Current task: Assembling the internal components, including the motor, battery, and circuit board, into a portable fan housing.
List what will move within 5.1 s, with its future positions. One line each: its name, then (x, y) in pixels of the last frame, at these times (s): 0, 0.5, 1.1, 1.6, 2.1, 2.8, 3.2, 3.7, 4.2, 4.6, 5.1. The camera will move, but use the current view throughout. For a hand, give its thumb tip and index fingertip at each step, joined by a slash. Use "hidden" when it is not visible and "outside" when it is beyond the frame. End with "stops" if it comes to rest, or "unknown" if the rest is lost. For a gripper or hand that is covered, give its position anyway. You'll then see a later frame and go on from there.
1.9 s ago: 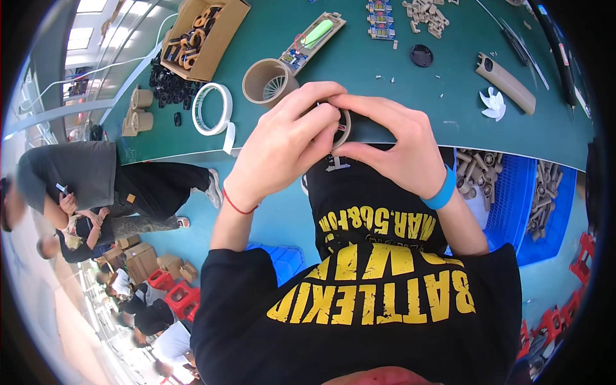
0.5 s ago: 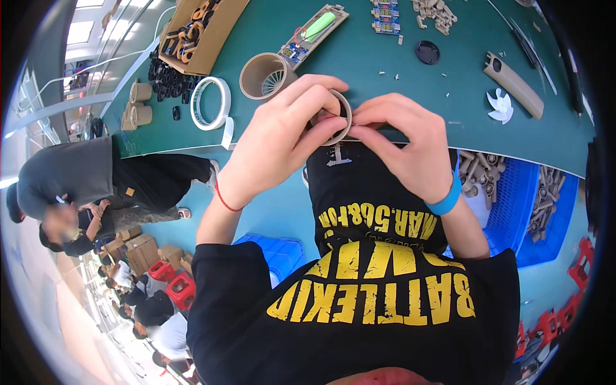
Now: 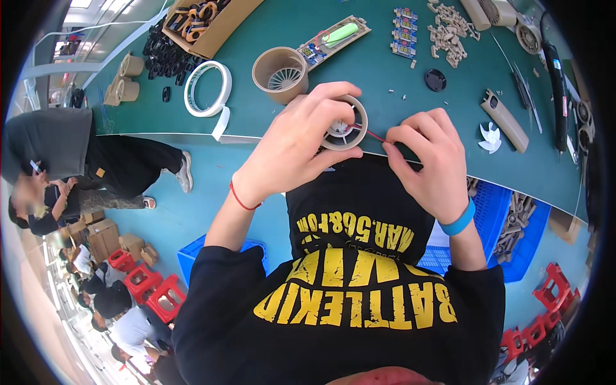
beige cylindrical motor housing: (342, 123) (344, 125) (340, 125) (344, 115) (355, 113) (358, 115) (356, 113) stops
black electric screwdriver: (557, 96) (557, 96) (557, 96) (557, 96) (557, 96) (564, 85) (561, 110) (517, 99) (516, 79) (543, 121) (551, 163)
left hand: (350, 154)/(348, 121) (354, 156)/(347, 124) (352, 156)/(346, 127) (357, 148)/(351, 108) (379, 133)/(351, 73) (382, 143)/(368, 86) (381, 142)/(373, 82) (382, 146)/(368, 77) (389, 143)/(378, 88) (399, 146)/(404, 100) (410, 151)/(407, 143)

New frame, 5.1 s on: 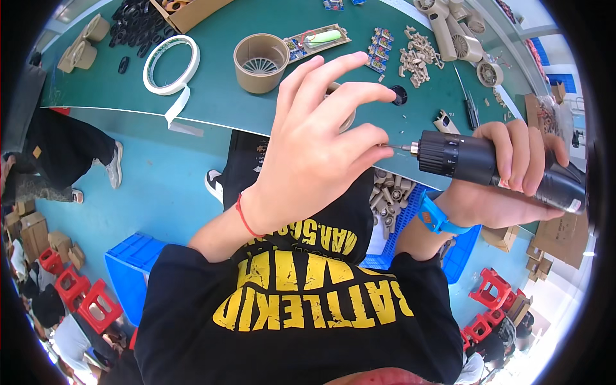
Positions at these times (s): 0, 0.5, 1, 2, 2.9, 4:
black electric screwdriver: (501, 168) (484, 176) (387, 63) (373, 62) (331, 53) (503, 125)
left hand: (374, 152)/(375, 144) (361, 158)/(366, 115) (354, 139)/(333, 78) (358, 142)/(336, 82) (353, 136)/(334, 81) (369, 134)/(373, 121)
right hand: (567, 210)/(563, 166) (560, 266)/(560, 198) (582, 180)/(474, 13) (565, 140)/(452, 21) (586, 178)/(411, 26) (582, 183)/(569, 119)

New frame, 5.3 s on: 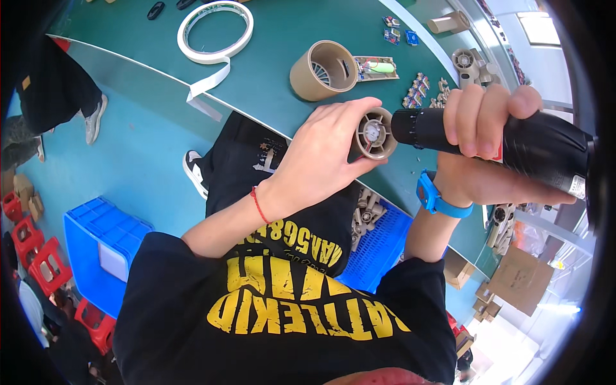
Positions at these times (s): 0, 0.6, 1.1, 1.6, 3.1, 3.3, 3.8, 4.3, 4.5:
beige cylindrical motor housing: (374, 133) (375, 135) (376, 136) (377, 136) (372, 140) (384, 148) (372, 146) (373, 141) (371, 141)
black electric screwdriver: (493, 142) (481, 132) (471, 123) (485, 123) (517, 209) stops
white fan blade: hidden hidden hidden hidden (460, 205) (446, 194) (413, 178) (421, 176) (415, 175)
right hand: (559, 234)/(528, 118) (566, 235)/(523, 104) (570, 214)/(504, 108) (566, 226)/(505, 117) (421, 212)/(443, 188) (398, 202)/(424, 182) (371, 175)/(392, 155) (375, 183)/(397, 151) (371, 180)/(398, 148)

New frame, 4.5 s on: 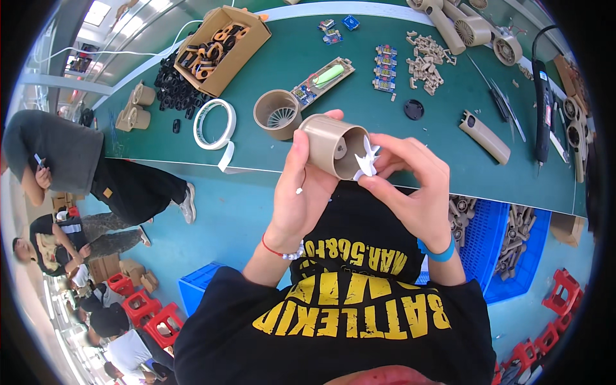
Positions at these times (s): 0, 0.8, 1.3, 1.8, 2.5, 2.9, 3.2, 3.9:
beige cylindrical motor housing: (334, 146) (334, 149) (337, 149) (331, 148) (327, 148) (349, 142) (356, 142) (361, 146)
black round cap: (414, 110) (414, 110) (414, 110) (414, 110) (414, 110) (416, 102) (393, 133) (444, 107)
left hand: (289, 131)/(335, 112) (295, 133)/(331, 113) (302, 130)/(337, 117) (301, 132)/(331, 117) (310, 137)/(321, 110) (363, 165)/(344, 112) (366, 173)/(346, 119) (372, 168)/(350, 126)
right hand: (366, 177)/(370, 136) (363, 175)/(364, 145) (362, 169)/(362, 142) (350, 172)/(356, 145) (362, 162)/(359, 147) (412, 112)/(416, 87) (393, 146)/(402, 123) (444, 119)/(440, 93)

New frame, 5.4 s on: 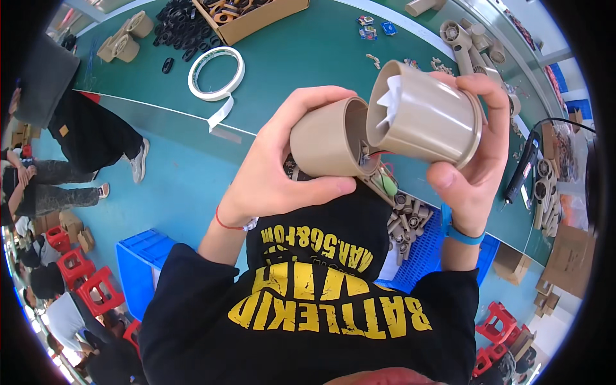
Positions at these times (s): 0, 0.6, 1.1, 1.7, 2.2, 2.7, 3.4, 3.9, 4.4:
beige cylindrical motor housing: (425, 116) (386, 146) (366, 163) (325, 160) (309, 159) (330, 137) (360, 150) (375, 159) (377, 161)
fan body with green battery and circuit board: (339, 149) (337, 174) (343, 210) (334, 217) (303, 235) (319, 216) (343, 219) (351, 220) (352, 221)
metal tweezers: (494, 154) (494, 154) (494, 154) (494, 154) (505, 145) (517, 135) (376, 209) (379, 213) (381, 214)
left hand: (350, 187)/(349, 98) (343, 199)/(350, 112) (343, 208)/(365, 128) (303, 196)/(333, 142) (225, 158)/(345, 169) (270, 139)/(367, 142) (328, 158)/(372, 139) (347, 165)/(386, 143) (346, 152)/(387, 150)
right hand: (439, 174)/(464, 64) (398, 186)/(402, 107) (362, 185)/(356, 131) (387, 191)/(384, 144) (486, 135)/(490, 126) (518, 137)/(513, 126) (394, 207)/(382, 205) (395, 204)/(383, 206) (385, 201)/(375, 217)

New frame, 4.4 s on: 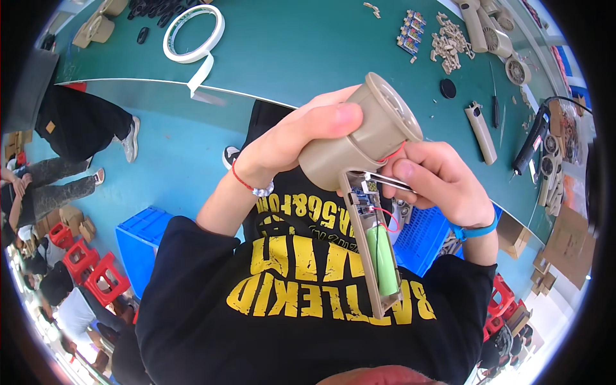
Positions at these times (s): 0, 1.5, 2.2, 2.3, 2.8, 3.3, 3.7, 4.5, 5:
beige cylindrical motor housing: (385, 117) (381, 121) (365, 148) (362, 151) (364, 171) (367, 178) (364, 171) (343, 175) (331, 184)
fan body with green battery and circuit board: (356, 188) (353, 185) (353, 207) (352, 210) (348, 196) (338, 191) (331, 187) (333, 217) (327, 228)
metal tweezers: (389, 180) (381, 181) (380, 208) (379, 209) (385, 211) (391, 212) (395, 213) (372, 233) (372, 236)
left hand: (348, 105)/(395, 106) (368, 121)/(401, 94) (353, 160)/(378, 114) (352, 169)/(375, 118) (366, 223)/(377, 152) (358, 235)/(383, 148) (361, 205)/(375, 143) (351, 203)/(349, 140) (333, 201)/(335, 156)
right hand: (394, 165)/(382, 183) (387, 182)/(378, 190) (381, 212)/(380, 210) (379, 216)/(377, 215) (378, 232)/(390, 213) (371, 216)/(384, 204) (366, 208)/(368, 207) (348, 224)/(363, 232) (348, 234)/(364, 240)

